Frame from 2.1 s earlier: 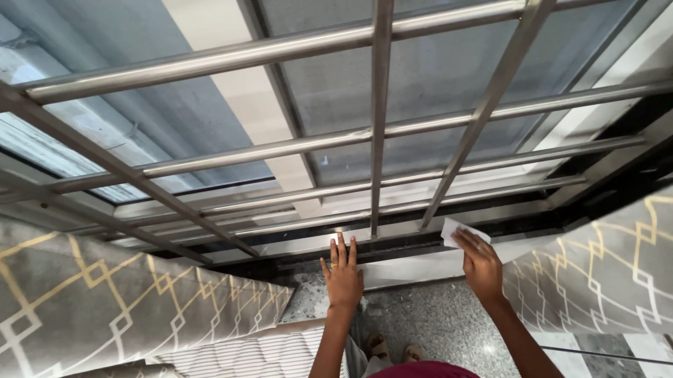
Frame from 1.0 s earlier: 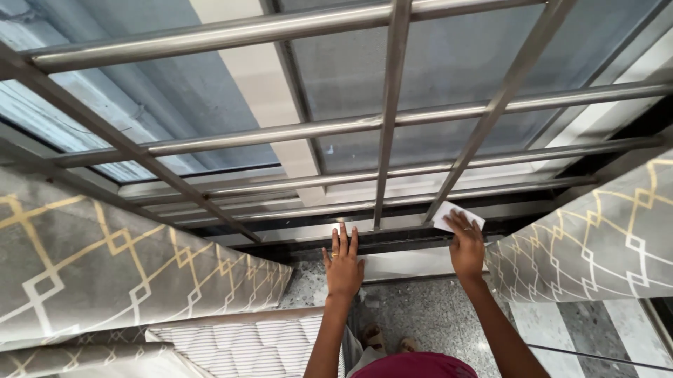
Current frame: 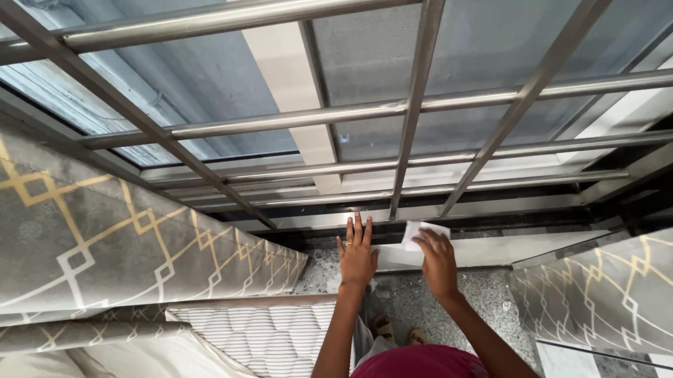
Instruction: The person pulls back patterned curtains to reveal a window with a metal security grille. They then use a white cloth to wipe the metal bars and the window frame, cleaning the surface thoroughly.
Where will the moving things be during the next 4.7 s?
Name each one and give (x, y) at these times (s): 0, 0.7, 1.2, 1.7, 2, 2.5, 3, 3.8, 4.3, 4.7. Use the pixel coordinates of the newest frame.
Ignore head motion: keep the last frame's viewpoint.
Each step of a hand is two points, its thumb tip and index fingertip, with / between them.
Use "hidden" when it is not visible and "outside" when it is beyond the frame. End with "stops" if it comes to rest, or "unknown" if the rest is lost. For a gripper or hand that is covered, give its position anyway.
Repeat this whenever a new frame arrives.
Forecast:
white folded cloth: (425, 236) (427, 227) (411, 222) (428, 224) (414, 223) (415, 214) (413, 218) (413, 236) stops
right hand: (429, 251)/(416, 239) (435, 247)/(419, 226) (423, 239)/(407, 220) (434, 237)/(416, 224) (427, 239)/(412, 223) (425, 235)/(411, 215) (425, 235)/(408, 217) (420, 247)/(411, 235) stops

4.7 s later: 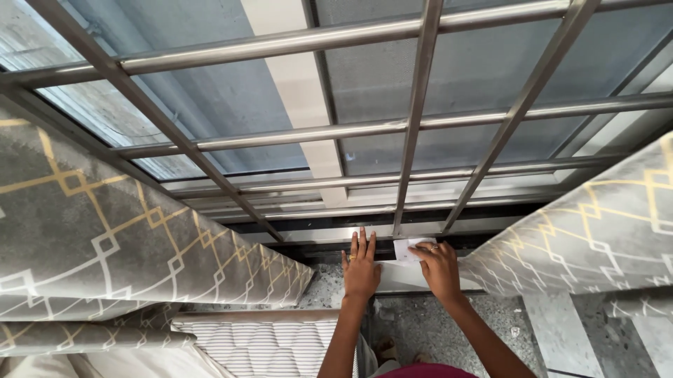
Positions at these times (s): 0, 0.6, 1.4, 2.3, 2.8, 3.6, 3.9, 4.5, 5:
white folded cloth: (414, 250) (405, 253) (413, 234) (415, 251) (388, 250) (381, 248) (406, 253) (479, 230) (475, 230)
left hand: (379, 267)/(372, 232) (378, 265)/(378, 260) (399, 244)/(405, 250) (397, 255)/(399, 257) (375, 257)/(377, 262) (363, 255)/(369, 259) (387, 258)/(391, 262) (382, 255)/(376, 227) (394, 270)/(377, 233)
right hand: (423, 259)/(411, 247) (413, 260)/(402, 249) (426, 251)/(420, 238) (424, 264)/(420, 253) (404, 263)/(398, 251) (402, 256)/(396, 247) (411, 263)/(404, 253) (484, 240)/(478, 230) (482, 242)/(474, 231)

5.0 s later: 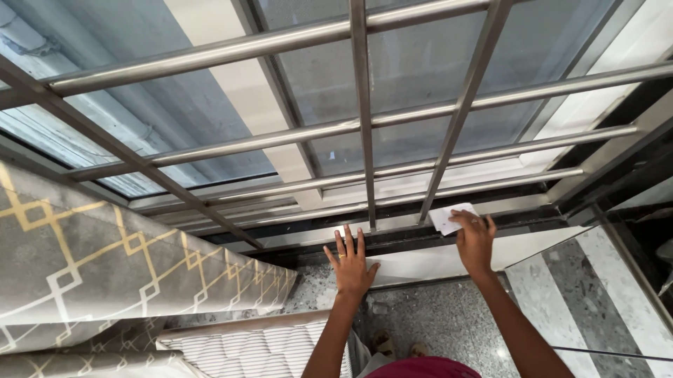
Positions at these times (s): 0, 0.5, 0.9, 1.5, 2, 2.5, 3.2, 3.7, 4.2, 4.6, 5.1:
white folded cloth: (453, 218) (447, 215) (456, 215) (504, 209) (525, 204) (535, 223) (460, 234) (457, 217) (449, 221) (437, 243) (401, 235)
left hand: (378, 265)/(358, 229) (380, 266)/(359, 229) (379, 266)/(359, 228) (377, 265)/(358, 227) (376, 264)/(358, 227) (376, 264)/(359, 227) (375, 267)/(358, 229) (375, 266)/(356, 228) (374, 266)/(357, 229) (385, 261)/(372, 235) (367, 259)/(365, 234)
right hand: (461, 230)/(452, 219) (455, 226)/(444, 217) (459, 228)/(453, 217) (510, 222)/(502, 211) (532, 221)/(525, 208) (542, 237)/(534, 226) (466, 247)/(459, 238) (465, 229)/(454, 217) (455, 233)/(446, 222) (438, 252)/(439, 245) (402, 252)/(399, 249)

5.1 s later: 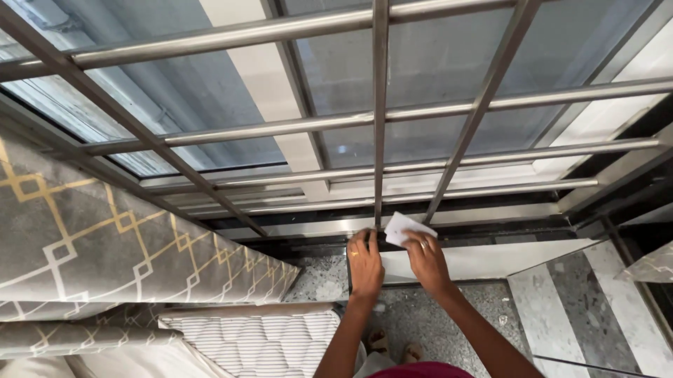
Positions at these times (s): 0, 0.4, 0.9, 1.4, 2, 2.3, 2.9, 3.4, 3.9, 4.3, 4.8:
white folded cloth: (409, 231) (406, 228) (401, 244) (427, 238) (447, 247) (418, 255) (457, 251) (475, 245) (465, 205) (469, 194) (543, 194)
left hand: (372, 252)/(373, 228) (371, 260)/(374, 227) (380, 267)/(383, 239) (414, 258)/(418, 247) (428, 261)/(434, 253) (399, 268)/(407, 258) (436, 267)/(443, 259) (448, 256)/(458, 248) (446, 230)/(458, 213) (456, 219)/(470, 204) (527, 210)/(538, 203)
right hand: (408, 248)/(406, 244) (406, 239)/(393, 225) (405, 257)/(396, 248) (436, 248)/(426, 242) (454, 262)/(447, 250) (426, 266)/(417, 255) (467, 264)/(457, 252) (486, 256)/(479, 245) (479, 219)/(469, 208) (487, 208)/(474, 197) (563, 210)/(547, 193)

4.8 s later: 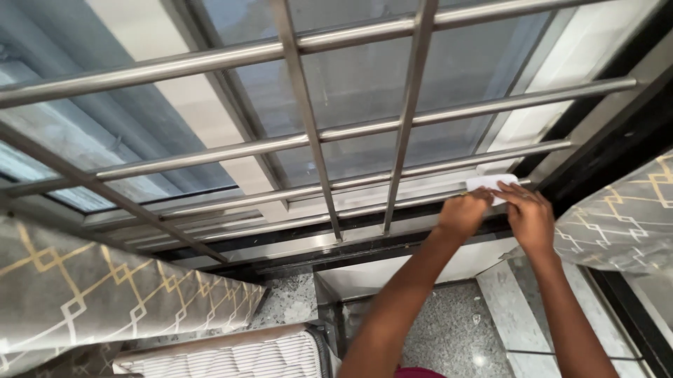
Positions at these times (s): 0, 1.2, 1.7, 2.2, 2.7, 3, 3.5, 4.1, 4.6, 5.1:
white folded cloth: (492, 189) (366, 217) (366, 211) (368, 226) (306, 223) (304, 223) (240, 232) (267, 225) (289, 220) (253, 199)
left hand: (480, 206)/(489, 198) (346, 238)/(358, 223) (347, 235)/(361, 220) (347, 250)/(358, 234) (285, 247)/(293, 229) (289, 244)/(297, 224) (227, 254)/(235, 233) (249, 251)/(258, 227) (272, 241)/(282, 222) (234, 229)/(247, 202)
right hand: (510, 203)/(494, 188) (376, 231)/(367, 223) (379, 218)/(367, 217) (380, 238)/(369, 230) (321, 239)/(302, 226) (318, 241)/(300, 230) (335, 224)/(338, 207) (331, 227)/(339, 209) (319, 225)/(311, 219) (290, 208)/(274, 198)

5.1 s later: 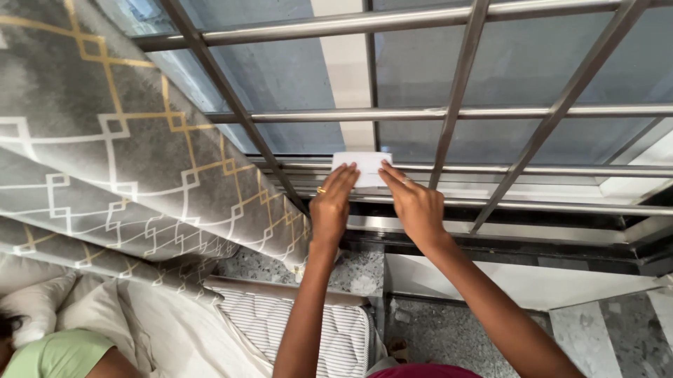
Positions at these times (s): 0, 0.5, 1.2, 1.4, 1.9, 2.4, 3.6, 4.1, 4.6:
white folded cloth: (362, 169) (319, 169) (399, 169) (418, 182) (482, 181) (483, 179) (576, 171) (636, 177) outside
left hand: (339, 192)/(357, 171) (304, 193)/(316, 172) (376, 188)/(394, 171) (398, 198)/(418, 182) (462, 201)/(484, 189) (465, 198)/(490, 186) (575, 206)/(594, 184) (626, 204)/(651, 181) outside
right hand: (392, 186)/(381, 173) (359, 183)/(340, 171) (430, 186)/(420, 172) (458, 194)/(446, 186) (522, 197)/(511, 182) (515, 198)/(509, 184) (598, 195)/(602, 184) (669, 203)/(665, 182) outside

